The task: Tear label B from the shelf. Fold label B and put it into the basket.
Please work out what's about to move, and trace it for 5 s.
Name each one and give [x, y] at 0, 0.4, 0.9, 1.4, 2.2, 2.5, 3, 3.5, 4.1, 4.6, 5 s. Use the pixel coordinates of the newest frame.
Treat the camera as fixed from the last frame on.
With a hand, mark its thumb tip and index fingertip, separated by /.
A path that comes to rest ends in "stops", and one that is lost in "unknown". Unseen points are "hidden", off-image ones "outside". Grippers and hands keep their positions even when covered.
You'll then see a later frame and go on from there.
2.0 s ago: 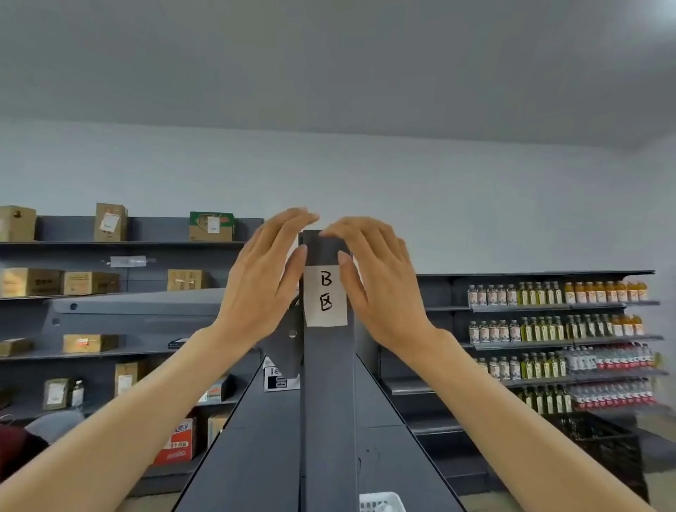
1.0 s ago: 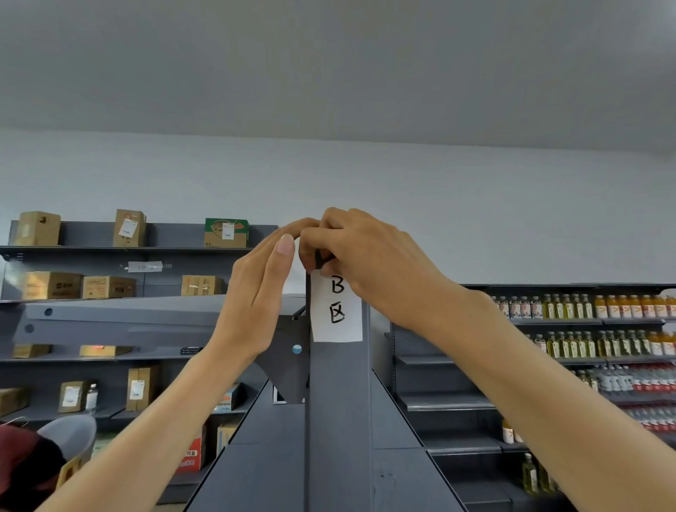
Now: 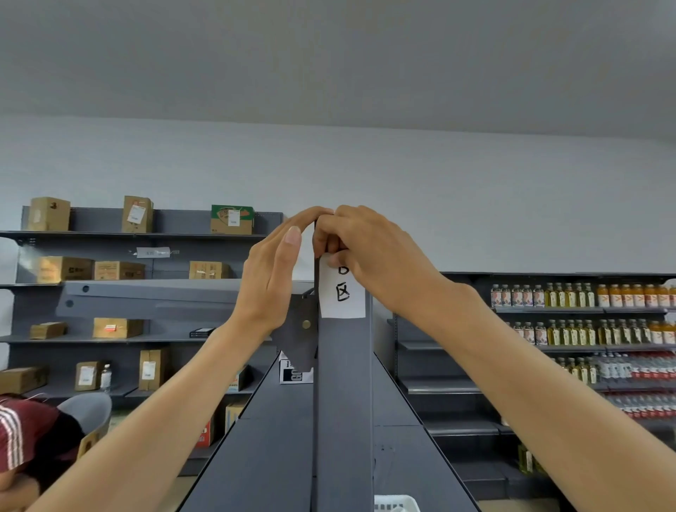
white paper label marked B: [342, 288] [342, 288] [352, 292] [361, 305] [375, 363] [396, 398] [413, 415] [408, 425] [405, 426] [418, 436] [419, 431]
left hand: [292, 224]/[327, 206] [297, 226]/[325, 207] [299, 224]/[331, 214] [336, 263]/[338, 216] [350, 364]/[342, 352] [367, 406]/[372, 399] [415, 437]/[417, 398] [393, 426]/[396, 436] [387, 423]/[390, 439] [418, 417]/[432, 441] [435, 433]/[420, 434]
right hand: [337, 250]/[320, 253] [338, 246]/[320, 249] [386, 256]/[361, 266] [393, 272]/[379, 278] [385, 368]/[389, 338] [401, 436]/[409, 376] [421, 432]/[434, 415] [414, 422]/[434, 432] [421, 419]/[444, 432] [435, 434]/[416, 430] [431, 461]/[426, 436]

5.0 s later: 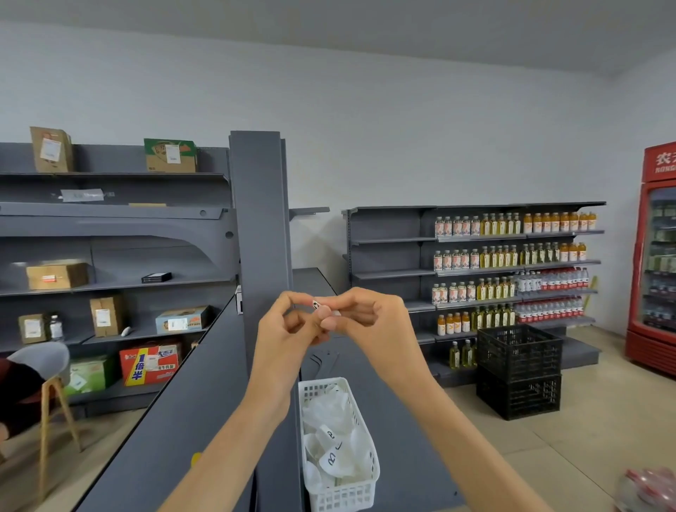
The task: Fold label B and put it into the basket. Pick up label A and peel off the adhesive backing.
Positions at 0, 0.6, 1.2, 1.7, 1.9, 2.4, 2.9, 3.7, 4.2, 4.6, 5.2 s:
white paper label marked B: [322, 308] [335, 338] [345, 396] hidden hidden hidden hidden hidden hidden hidden hidden
white paper label marked A: [213, 500] [213, 500] [213, 500] [213, 500] [213, 500] [213, 500] [211, 499] [189, 390] [250, 374] [277, 377] [299, 392]
left hand: [328, 303]/[321, 308] [348, 345]/[344, 353] [303, 376]/[324, 392] [214, 372]/[237, 397] [205, 407]/[214, 422] [197, 511]/[206, 478] outside/[216, 462] [191, 363]/[196, 351] [253, 343]/[260, 333] [296, 354]/[290, 345] [305, 362]/[302, 367]
right hand: [326, 323]/[322, 306] [328, 353]/[331, 334] [347, 389]/[339, 394] [333, 347]/[320, 380] [251, 359]/[248, 402] [225, 492]/[226, 460] [221, 499]/[222, 473] [211, 369]/[216, 367] [278, 344]/[279, 353] [304, 349]/[304, 357] [314, 356]/[313, 366]

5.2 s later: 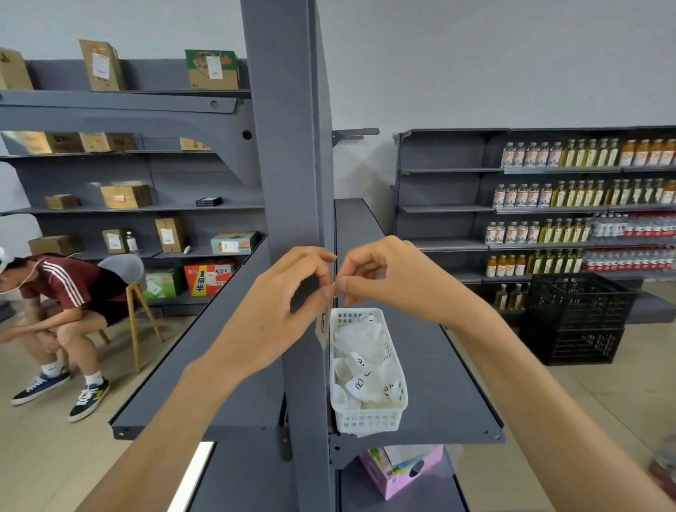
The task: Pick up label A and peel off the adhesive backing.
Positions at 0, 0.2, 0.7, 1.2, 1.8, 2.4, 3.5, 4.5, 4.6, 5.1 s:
white paper label marked A: [322, 320] [326, 323] [341, 312] [337, 323] [333, 337] [335, 334] [320, 346] hidden hidden [353, 294]
left hand: [331, 289]/[327, 294] [330, 290]/[326, 297] [337, 292]/[340, 305] [338, 293]/[338, 299] [341, 303]/[341, 307] [345, 298]/[345, 299] [338, 308]/[337, 318] [336, 302]/[336, 311] [336, 304]/[335, 308] [336, 285]/[337, 295]
right hand: [341, 284]/[340, 294] [341, 286]/[339, 297] [346, 294]/[349, 305] [351, 293]/[349, 304] [355, 300]/[349, 309] [349, 301]/[353, 307] [350, 308]/[350, 321] [352, 302]/[351, 314] [353, 302]/[350, 316] [374, 306]/[366, 316]

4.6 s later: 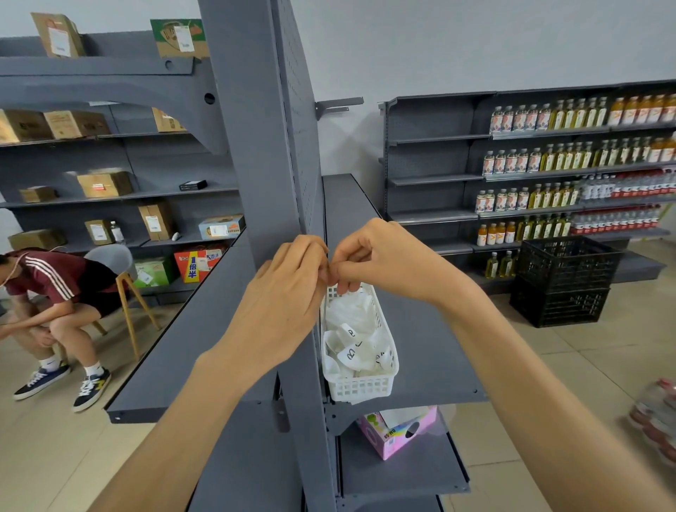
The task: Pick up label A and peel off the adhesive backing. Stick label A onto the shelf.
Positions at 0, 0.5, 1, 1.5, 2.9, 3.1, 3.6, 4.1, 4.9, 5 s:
white paper label marked A: hidden [335, 263] [336, 252] [332, 247] [330, 186] [287, 123] [219, 1] [233, 16] [228, 16] [226, 13]
translucent label backing sheet: hidden [351, 303] [364, 322] [354, 314] hidden hidden hidden hidden hidden hidden
left hand: [319, 274]/[319, 279] [317, 255]/[318, 265] [310, 233]/[315, 243] [300, 229]/[308, 238] [301, 152]/[301, 155] [255, 74]/[253, 77] outside outside [229, 13]/outside [244, 55]/outside
right hand: [336, 272]/[334, 286] [359, 275]/[352, 286] [378, 310]/[372, 321] [358, 286]/[372, 286] [339, 198]/[317, 165] [314, 91]/[309, 101] outside outside [230, 3]/outside [238, 47]/[266, 8]

